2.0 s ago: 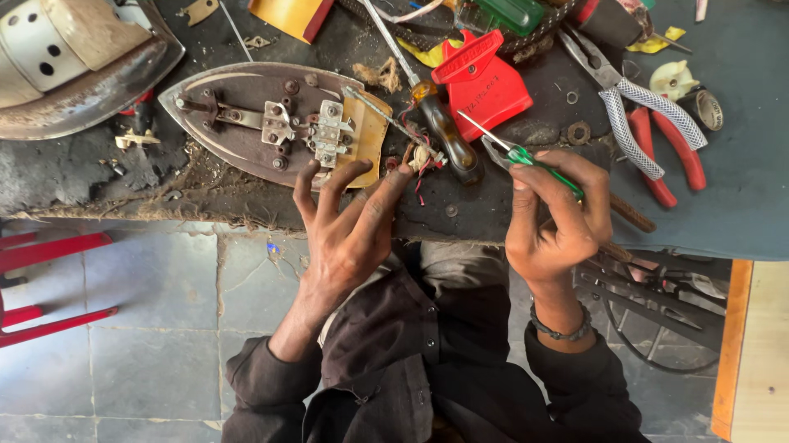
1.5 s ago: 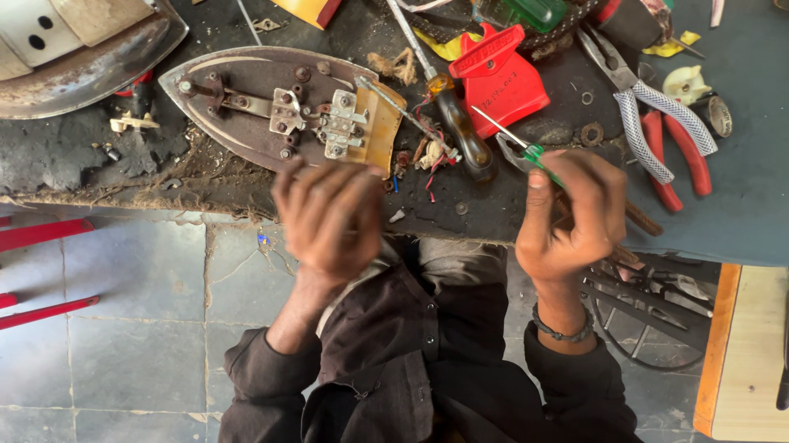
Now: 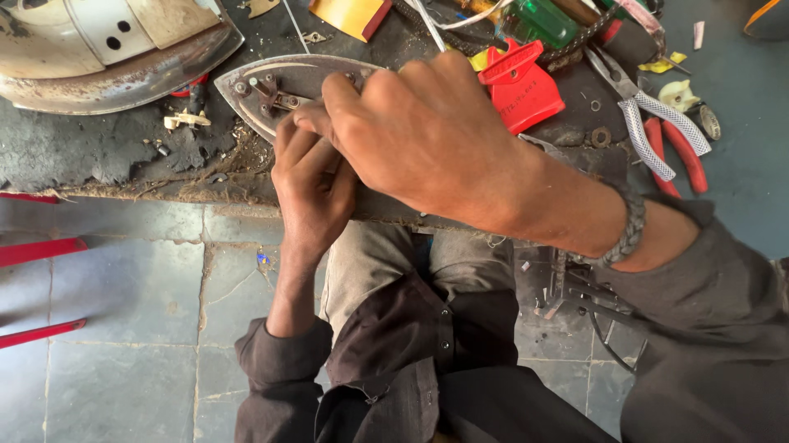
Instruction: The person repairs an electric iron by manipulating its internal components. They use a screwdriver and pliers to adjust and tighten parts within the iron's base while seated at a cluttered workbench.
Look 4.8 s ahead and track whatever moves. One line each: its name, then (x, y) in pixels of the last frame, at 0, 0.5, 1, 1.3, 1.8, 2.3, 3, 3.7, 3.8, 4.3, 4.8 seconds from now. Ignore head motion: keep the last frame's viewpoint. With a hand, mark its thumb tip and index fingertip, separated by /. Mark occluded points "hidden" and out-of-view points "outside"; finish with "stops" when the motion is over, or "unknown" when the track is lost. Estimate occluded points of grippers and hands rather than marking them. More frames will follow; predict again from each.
left hand: (347, 153)/(349, 133) (344, 143)/(347, 133) (348, 146)/(350, 150) (354, 145)/(350, 144) (358, 147)/(358, 149) (360, 134)/(364, 129) (360, 118)/(362, 103) (353, 131)/(357, 128) (349, 131)/(356, 128) (347, 120)/(341, 114) (337, 122)/(335, 134)
right hand: (312, 116)/(360, 112) (286, 131)/(307, 109) (326, 117)/(336, 171) (320, 78)/(319, 128) (336, 75)/(340, 123) (343, 68)/(349, 125) (360, 28)/(349, 91) (358, 61)/(357, 116) (336, 73)/(359, 128) (380, 88)/(368, 57) (373, 104)/(374, 70)

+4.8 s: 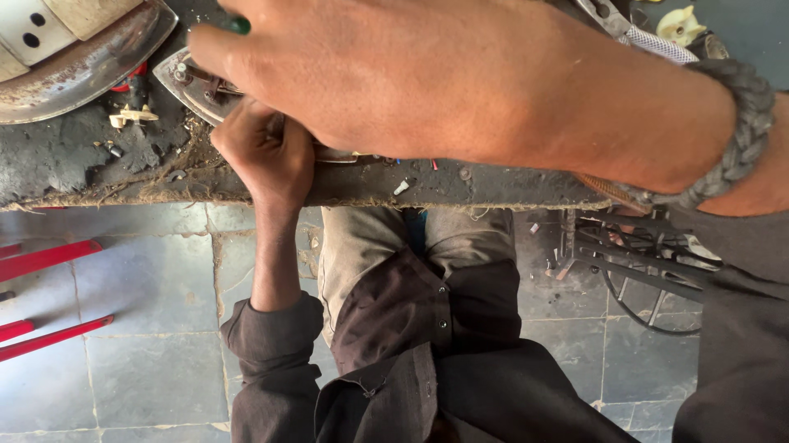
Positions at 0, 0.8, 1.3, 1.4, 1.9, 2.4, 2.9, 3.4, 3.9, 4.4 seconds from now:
small green-handled screwdriver: (239, 25) hidden hidden hidden hidden (482, 37) (578, 106) (568, 117) (559, 114) (562, 114)
left hand: (293, 100)/(294, 113) (296, 98)/(286, 129) (291, 93)/(276, 112) (300, 99)/(277, 99) (297, 100)/(278, 120) (291, 80)/(286, 68) (324, 106)/(318, 96) (322, 91)/(311, 92) (421, 134)/(417, 124) (353, 132)/(378, 118)

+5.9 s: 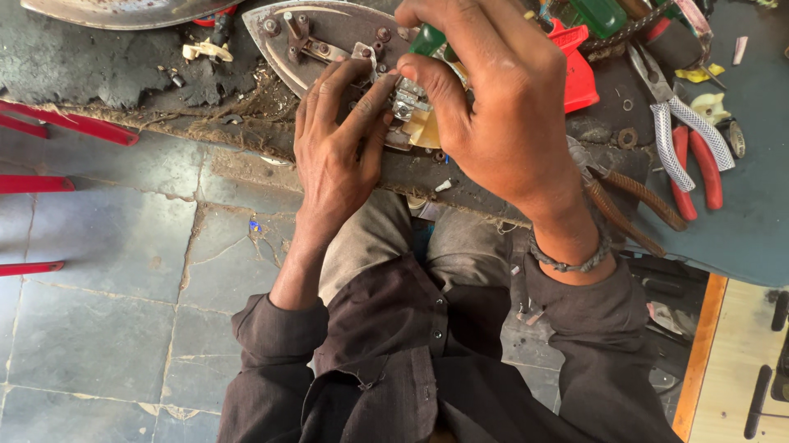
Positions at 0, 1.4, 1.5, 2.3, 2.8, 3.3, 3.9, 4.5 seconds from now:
left hand: (386, 115)/(389, 76) (397, 106)/(404, 97) (392, 109)/(403, 103) (398, 105)/(388, 112) (391, 88)/(388, 93) (382, 103)/(396, 109) (382, 106)/(377, 120) (382, 96)/(376, 93)
right hand: (417, 63)/(416, 30) (430, 12)/(413, 84) (424, 20)/(401, 75) (385, 39)/(364, 67) (374, 25)/(392, 88) (384, 41)/(387, 103) (328, 58)/(348, 78) (387, 58)/(420, 44)

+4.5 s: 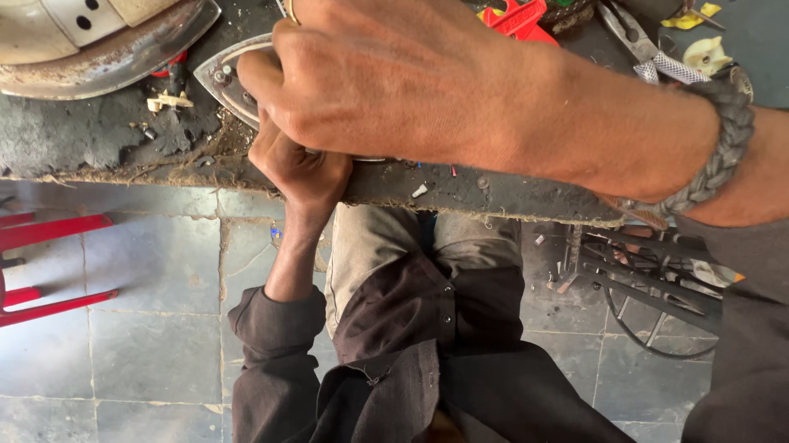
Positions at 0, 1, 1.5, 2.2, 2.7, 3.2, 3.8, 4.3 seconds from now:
left hand: (330, 111)/(322, 109) (342, 99)/(322, 107) (351, 98)/(321, 77) (335, 107)/(316, 107) (338, 110)/(314, 107) (354, 112)/(325, 97) (339, 107)/(323, 86) (352, 116)/(316, 84)
right hand: (302, 83)/(326, 66) (317, 100)/(313, 78) (317, 111)/(296, 79) (328, 118)/(338, 97) (349, 113)/(363, 98) (310, 101)/(330, 83) (341, 124)/(353, 107) (348, 116)/(360, 102)

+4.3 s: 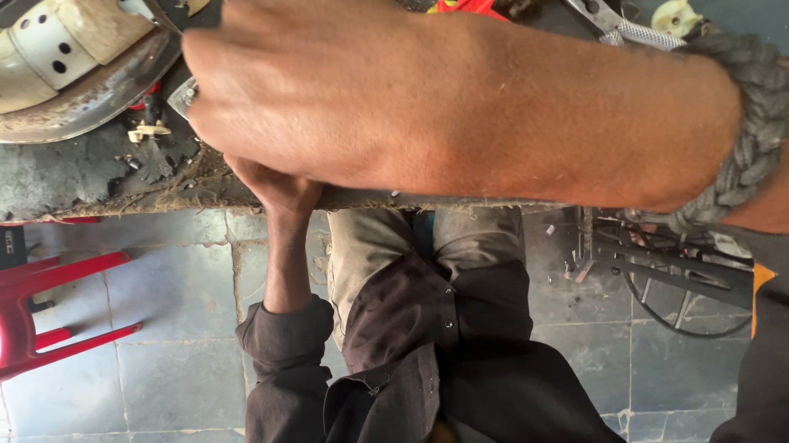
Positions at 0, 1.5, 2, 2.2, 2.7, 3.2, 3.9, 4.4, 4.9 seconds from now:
small green-handled screwdriver: hidden hidden hidden hidden hidden hidden (599, 77) (513, 120) (520, 121)
left hand: (317, 125)/(277, 100) (302, 108)/(258, 86) (306, 108)/(274, 95) (317, 111)/(256, 80) (322, 126)/(292, 107) (311, 131)/(299, 126) (323, 107)/(307, 110) (313, 104)/(296, 128) (321, 110)/(291, 109)
right hand: (284, 128)/(291, 112) (277, 123)/(270, 80) (249, 125)/(240, 79) (240, 140)/(240, 106) (254, 146)/(220, 102) (253, 135)/(271, 122) (528, 103)/(541, 72) (521, 121)/(537, 112) (533, 119)/(540, 111)

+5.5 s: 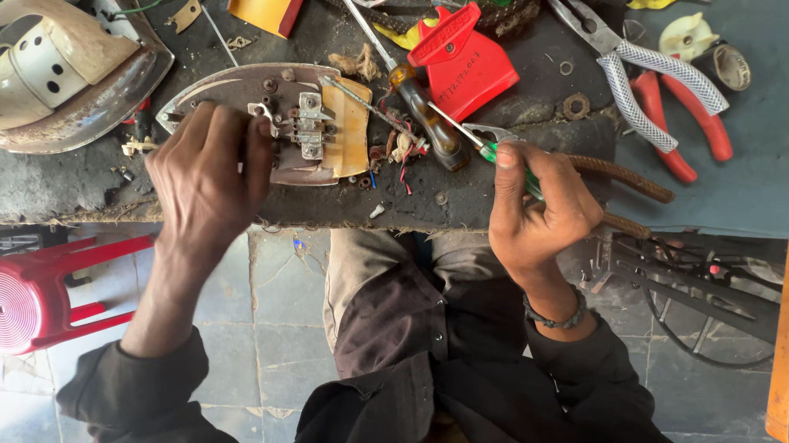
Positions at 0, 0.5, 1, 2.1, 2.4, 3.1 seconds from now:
small green-handled screwdriver: (491, 151) (488, 149) (486, 153) (508, 136) (498, 125) (472, 84)
left hand: (263, 121)/(244, 143) (390, 171)/(383, 150) (211, 149)/(192, 137) (173, 232)/(158, 213) (150, 175)/(156, 157) (193, 77)/(208, 101)
right hand: (506, 149)/(512, 144) (504, 148)/(510, 143) (504, 149)/(508, 145) (520, 146)/(526, 131) (497, 135)/(509, 117) (476, 91)/(480, 69)

